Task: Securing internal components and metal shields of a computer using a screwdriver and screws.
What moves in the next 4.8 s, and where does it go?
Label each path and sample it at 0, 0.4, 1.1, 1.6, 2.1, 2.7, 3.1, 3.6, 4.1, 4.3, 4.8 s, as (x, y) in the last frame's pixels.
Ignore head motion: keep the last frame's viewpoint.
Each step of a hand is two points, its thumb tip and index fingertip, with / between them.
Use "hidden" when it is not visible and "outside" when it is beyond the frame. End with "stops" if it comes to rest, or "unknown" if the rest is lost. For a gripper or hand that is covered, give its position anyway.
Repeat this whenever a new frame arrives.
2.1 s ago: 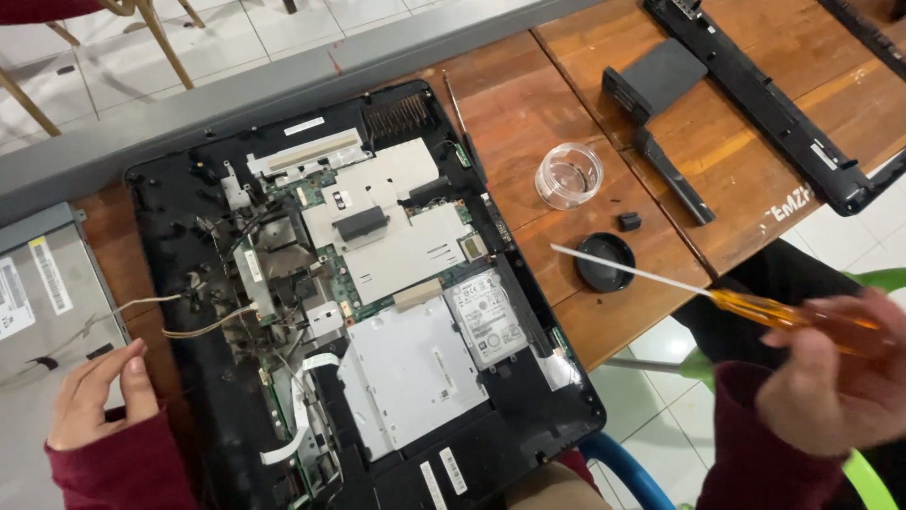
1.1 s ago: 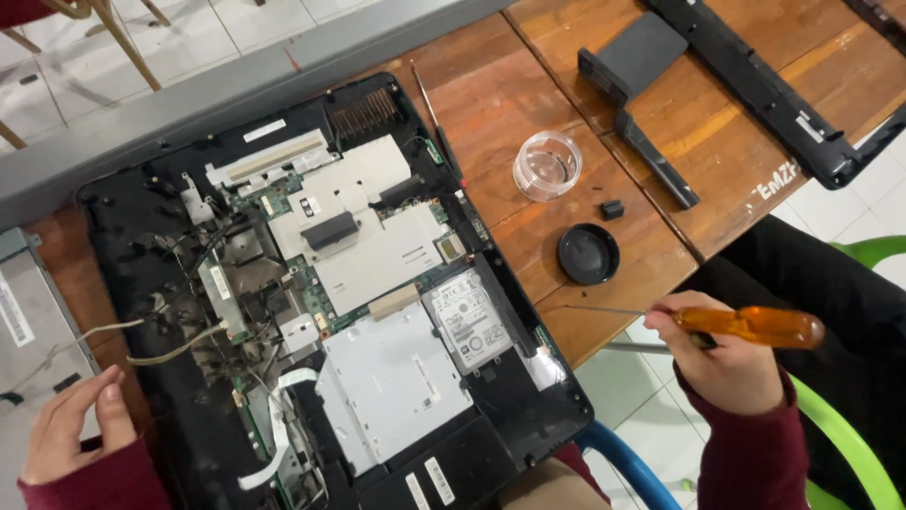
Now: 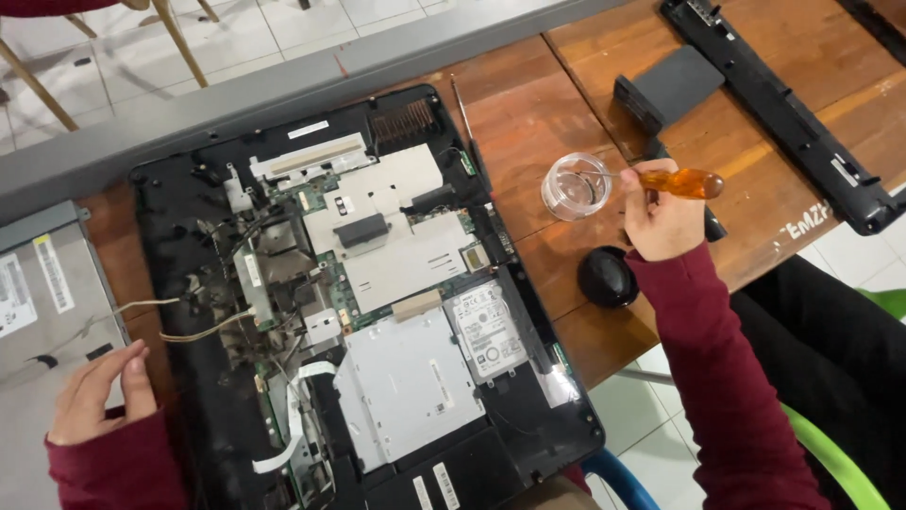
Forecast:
orange-handled screwdriver: (654, 180) (700, 204) (708, 304) (685, 335) (807, 336) (807, 358) (838, 397) (828, 402) (806, 386) (810, 384) (802, 330)
small clear plastic jar: (576, 187) (576, 187) (581, 198) (587, 210) (567, 206) (594, 218) stops
open black computer chassis: (362, 312) (362, 312) (362, 312) (362, 312) (362, 312) (357, 296) (343, 286) (354, 289) (364, 310) (361, 312) (358, 303)
left hand: (131, 358)/(139, 347) (163, 291)/(171, 280) (573, 222)/(602, 146) (583, 224)/(612, 166) (575, 231)/(577, 153) (572, 368)/(579, 362) (567, 343)/(557, 354) (566, 356)/(576, 348) (304, 471)/(314, 436) (241, 503)/(249, 481) (240, 499)/(240, 479)
right hand: (627, 173)/(638, 179) (666, 193)/(666, 196) (678, 269)/(680, 264) (652, 300)/(652, 297) (790, 321)/(764, 312) (788, 336)/(763, 337) (818, 373)/(792, 373) (813, 381)/(776, 377) (800, 370)/(779, 369) (802, 365)/(782, 368) (777, 308)/(765, 315)

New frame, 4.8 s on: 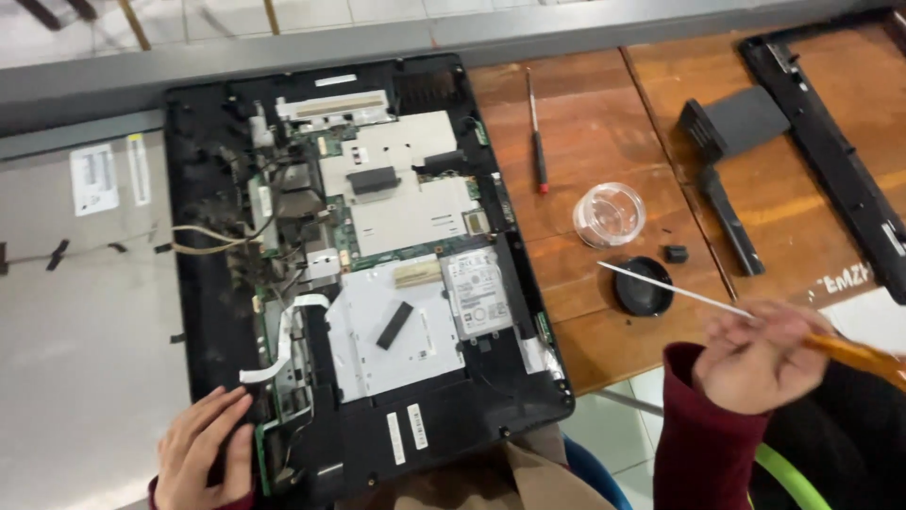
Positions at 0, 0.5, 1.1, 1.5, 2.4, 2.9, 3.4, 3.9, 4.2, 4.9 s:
orange-handled screwdriver: (800, 336) (489, 169) (434, 134) (425, 117) (436, 150) (407, 163) (421, 173) (498, 153) (488, 151) (461, 148)
left hand: (240, 421)/(242, 402) (322, 266)/(327, 253) (362, 255)/(369, 241) (352, 210)/(355, 186) (358, 186)/(373, 164) (341, 194)/(364, 177) (341, 195)/(365, 180) (340, 200)/(363, 174) (347, 195)/(364, 166) (332, 209)/(356, 178)
right hand: (778, 313)/(765, 318) (455, 174)/(460, 180) (384, 150)/(391, 169) (381, 128)/(387, 148) (399, 162)/(415, 169) (376, 170)/(402, 170) (421, 155)/(446, 162) (521, 135)/(519, 138) unknown

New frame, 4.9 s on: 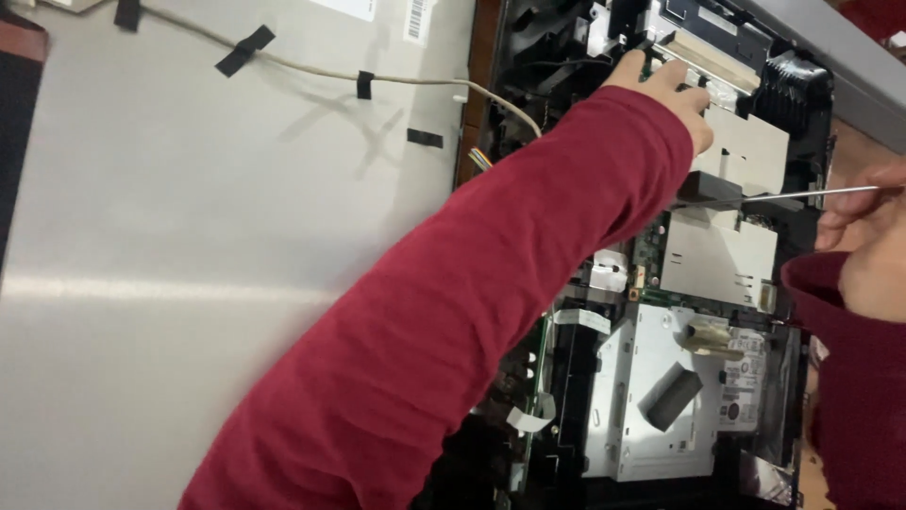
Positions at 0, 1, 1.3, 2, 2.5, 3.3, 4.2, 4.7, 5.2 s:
orange-handled screwdriver: (835, 191) outside outside outside outside outside outside outside outside
left hand: (638, 181)/(683, 155) (726, 210)/(717, 195) (725, 204)/(714, 202) (740, 207)/(726, 189) (751, 200)/(740, 197) (758, 208)/(753, 198) (770, 214)/(782, 200) (792, 213)/(794, 204) (776, 211)/(786, 209)
right hand: (887, 183)/(878, 184) (868, 175)/(841, 187) outside outside outside outside outside outside outside

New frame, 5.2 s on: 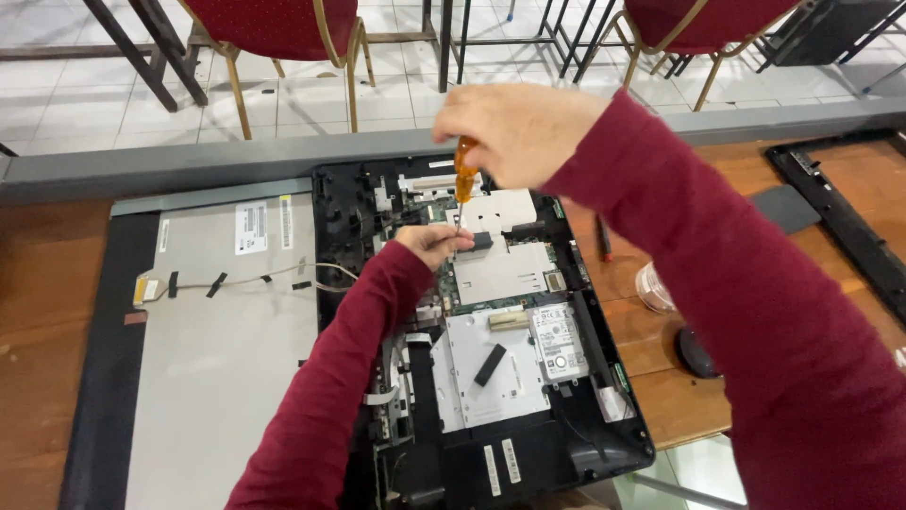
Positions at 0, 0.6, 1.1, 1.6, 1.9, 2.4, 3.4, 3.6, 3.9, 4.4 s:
orange-handled screwdriver: (464, 181) (459, 191) (461, 188) (466, 185) (459, 196) (456, 186) (449, 190) (447, 187) (442, 181) hidden
left hand: (463, 246)/(472, 242) (463, 246)/(472, 240) (470, 249)/(473, 239) (468, 246)/(475, 240) (472, 246)/(472, 226) (471, 245)/(477, 236) (476, 241)/(483, 235) (468, 253)/(475, 238) (466, 236)/(475, 229) (447, 240)/(459, 226)
right hand: (462, 166)/(447, 151) (425, 151)/(474, 151) (426, 137)/(489, 172) (476, 159)/(461, 162) (438, 135)/(482, 170) (466, 162)/(452, 168) (401, 135)/(447, 168) (425, 104)/(432, 161) (396, 125)/(404, 150) (410, 113)/(428, 158)

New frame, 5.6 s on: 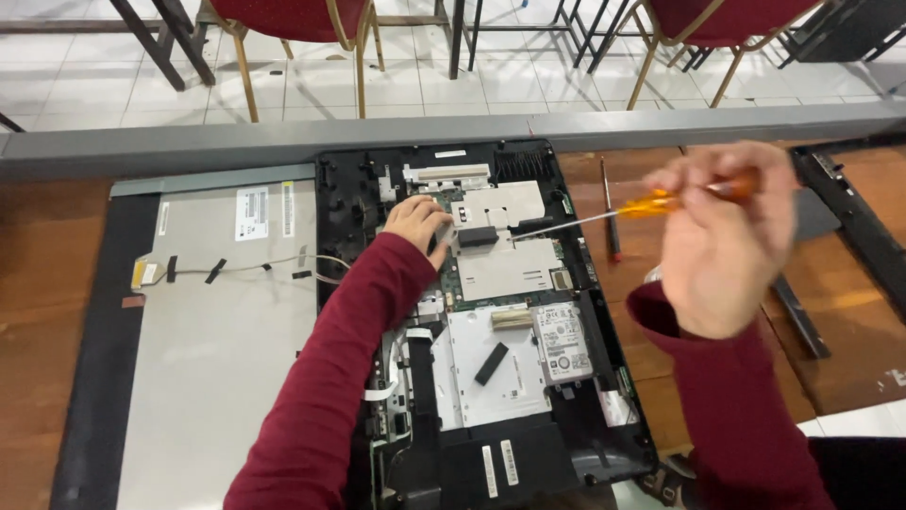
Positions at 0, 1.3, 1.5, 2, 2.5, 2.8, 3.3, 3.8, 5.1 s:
orange-handled screwdriver: (640, 207) (491, 172) (490, 175) (497, 175) (459, 172) (455, 163) (451, 155) (461, 155) (428, 171)
left hand: (445, 245)/(449, 221) (443, 240)/(452, 227) (443, 240)/(453, 227) (444, 240)/(453, 229) (462, 233)/(462, 220) (458, 225)/(466, 216) (464, 218)/(465, 210) (468, 226)/(466, 212) (452, 221)/(464, 214)
right hand: (693, 196)/(721, 177) (505, 137)/(509, 129) (502, 140)/(506, 132) (510, 141)/(516, 135) (456, 132)/(462, 125) (467, 113)/(447, 117) (446, 86)/(435, 95) (468, 48)/(445, 90) (361, 131)/(379, 157)

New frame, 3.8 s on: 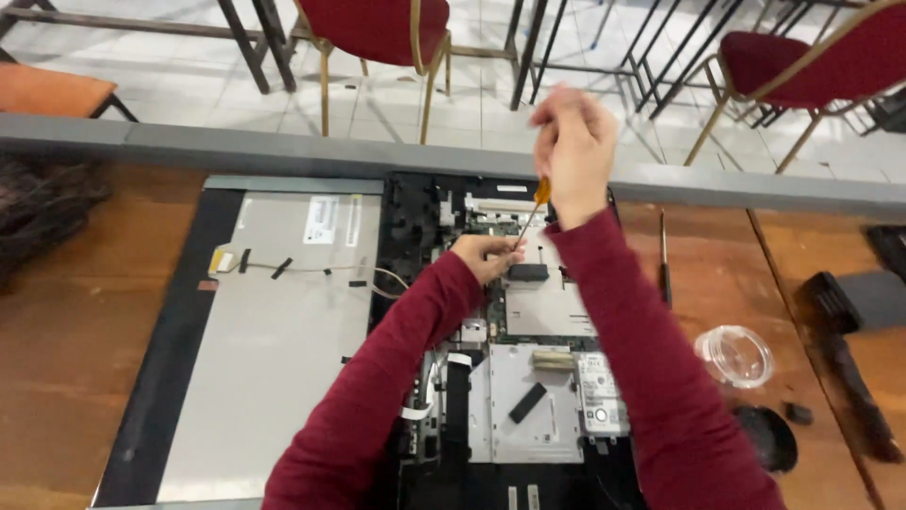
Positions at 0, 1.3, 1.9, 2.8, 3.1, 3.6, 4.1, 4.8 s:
orange-handled screwdriver: (542, 194) (512, 207) (522, 201) (523, 200) (523, 199) (532, 196) (536, 194) (546, 207)
right hand: (565, 99)/(536, 133) (457, 163)/(468, 188) (518, 188)/(508, 179) (487, 164)/(513, 161) (517, 170)/(513, 173) (535, 181)/(538, 171) (548, 179)/(551, 158) (545, 168)/(591, 188)

